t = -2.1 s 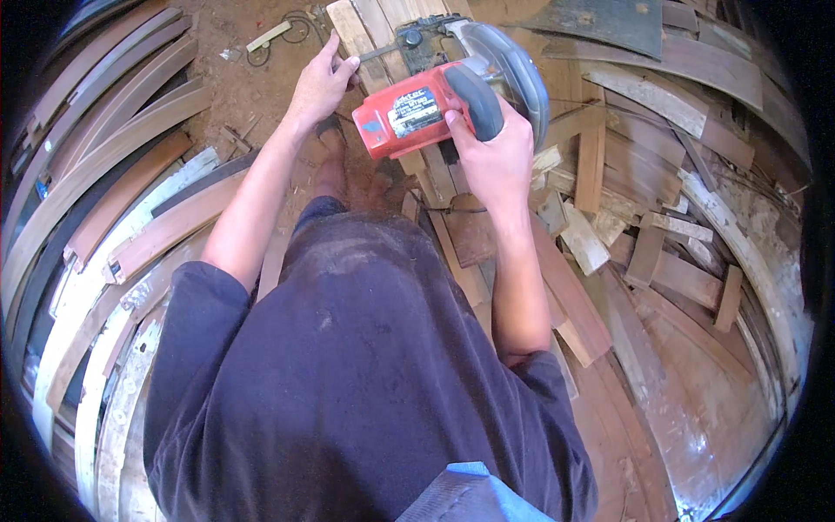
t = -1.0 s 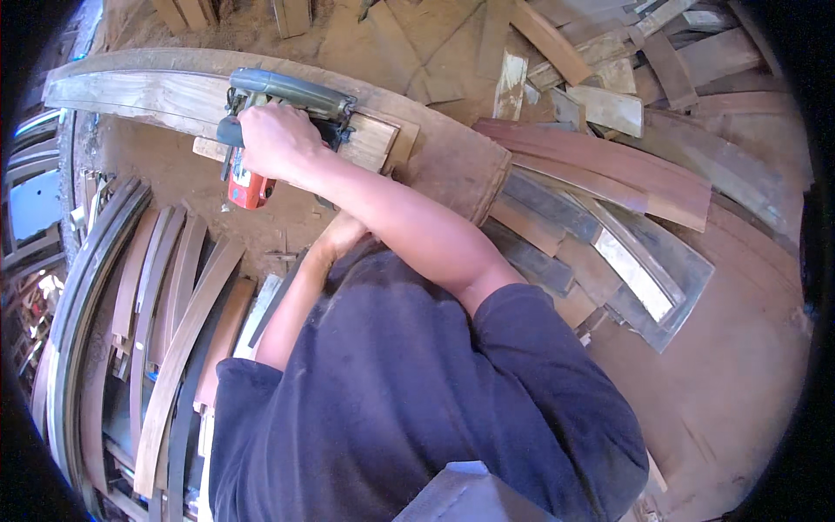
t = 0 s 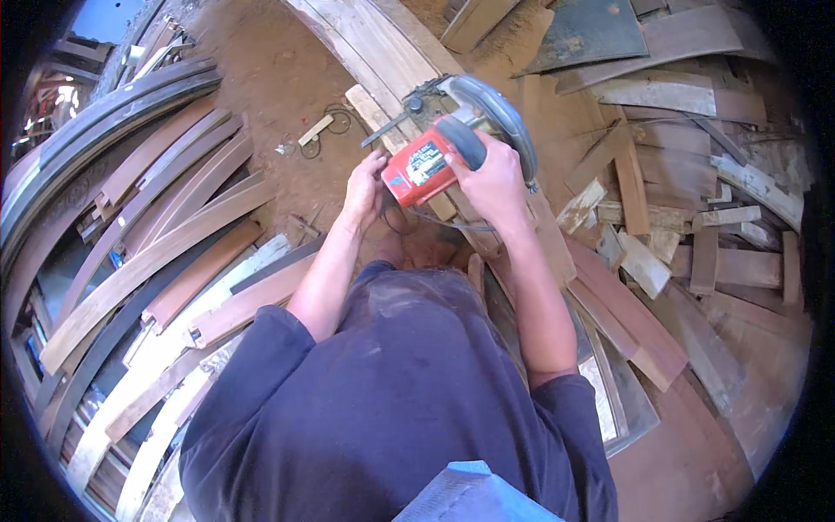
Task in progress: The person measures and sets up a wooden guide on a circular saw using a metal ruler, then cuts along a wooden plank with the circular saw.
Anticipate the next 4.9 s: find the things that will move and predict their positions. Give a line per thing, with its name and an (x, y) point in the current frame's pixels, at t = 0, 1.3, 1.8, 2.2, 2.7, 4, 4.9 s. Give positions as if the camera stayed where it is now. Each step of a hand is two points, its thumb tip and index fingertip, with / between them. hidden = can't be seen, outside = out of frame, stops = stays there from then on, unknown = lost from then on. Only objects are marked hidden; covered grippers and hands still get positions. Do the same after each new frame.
red circular saw with attached wooden guide: (446, 146) (440, 124) (434, 117) (433, 109) (433, 115) (435, 113) (408, 96)
left hand: (375, 154)/(388, 148) (364, 118)/(374, 126) (361, 112)/(372, 119) (359, 108)/(369, 116) (355, 111)/(367, 119) (349, 108)/(358, 117) (325, 94)/(339, 102)
right hand: (449, 154)/(459, 140) (441, 130)/(446, 116) (437, 121)/(444, 108) (434, 115)/(441, 102) (433, 117)/(442, 107) (431, 121)/(436, 105) (406, 104)/(411, 86)

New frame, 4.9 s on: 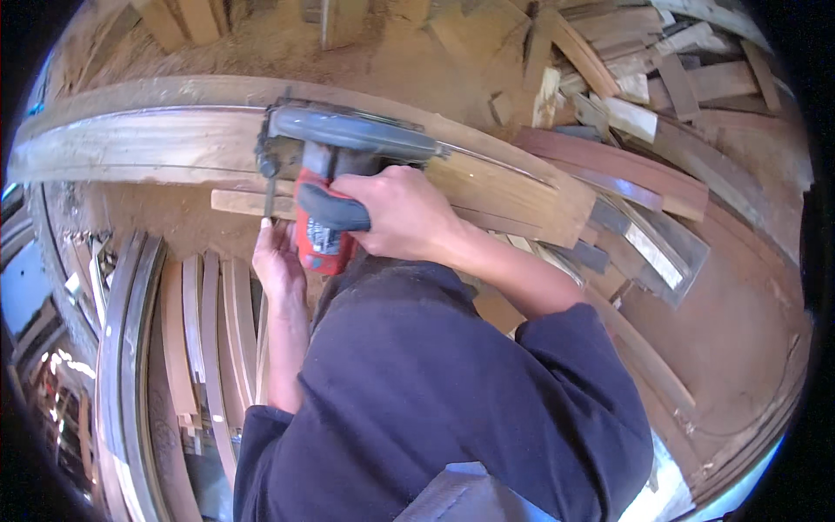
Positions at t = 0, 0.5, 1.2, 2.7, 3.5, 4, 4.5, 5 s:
red circular saw with attached wooden guide: (334, 177) (316, 179) (308, 177) (279, 162) (252, 157) (239, 159) (227, 164) (214, 163)
left hand: (262, 224)/(278, 215) (250, 222)/(265, 217) (250, 216)/(252, 213) (238, 196)/(231, 184) (217, 196)/(210, 186) (207, 196)/(201, 188) (197, 198)/(193, 190) (186, 198)/(182, 188)
right hand: (353, 224)/(340, 200) (330, 225)/(326, 204) (319, 216)/(308, 195) (277, 194)/(278, 168) (244, 189)/(244, 170) (230, 189)/(230, 170) (211, 187)/(212, 170) (194, 190)/(196, 171)

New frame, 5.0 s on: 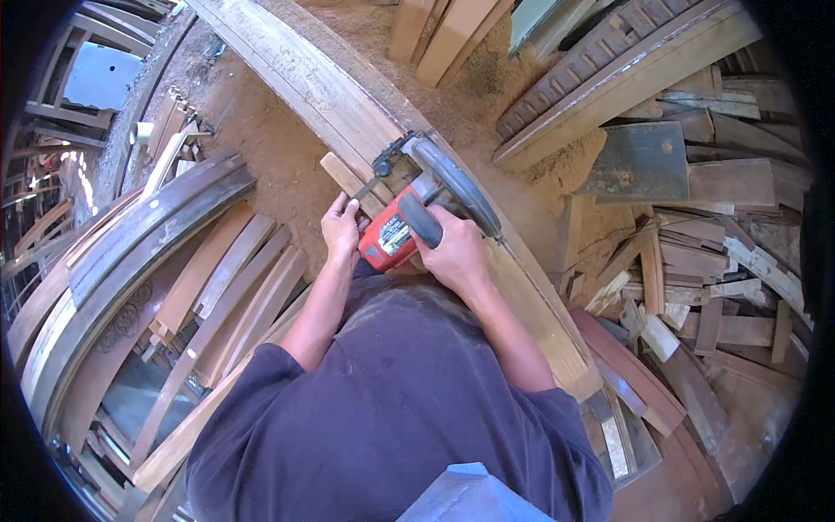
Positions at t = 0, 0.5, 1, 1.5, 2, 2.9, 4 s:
red circular saw with attached wooden guide: (415, 209) (405, 199) (400, 187) (389, 181) (375, 165) (370, 154) (356, 131)
left hand: (355, 199)/(353, 187) (348, 193)/(344, 180) (340, 184)/(338, 173) (334, 179)/(330, 170) (318, 165)/(317, 156) (315, 156)/(314, 157) (306, 138)/(305, 140)
right hand: (416, 230)/(422, 217) (408, 219)/(413, 207) (399, 207)/(406, 195) (388, 198)/(395, 185) (366, 191)/(374, 168) (360, 171)/(365, 150) (347, 139)/(352, 129)

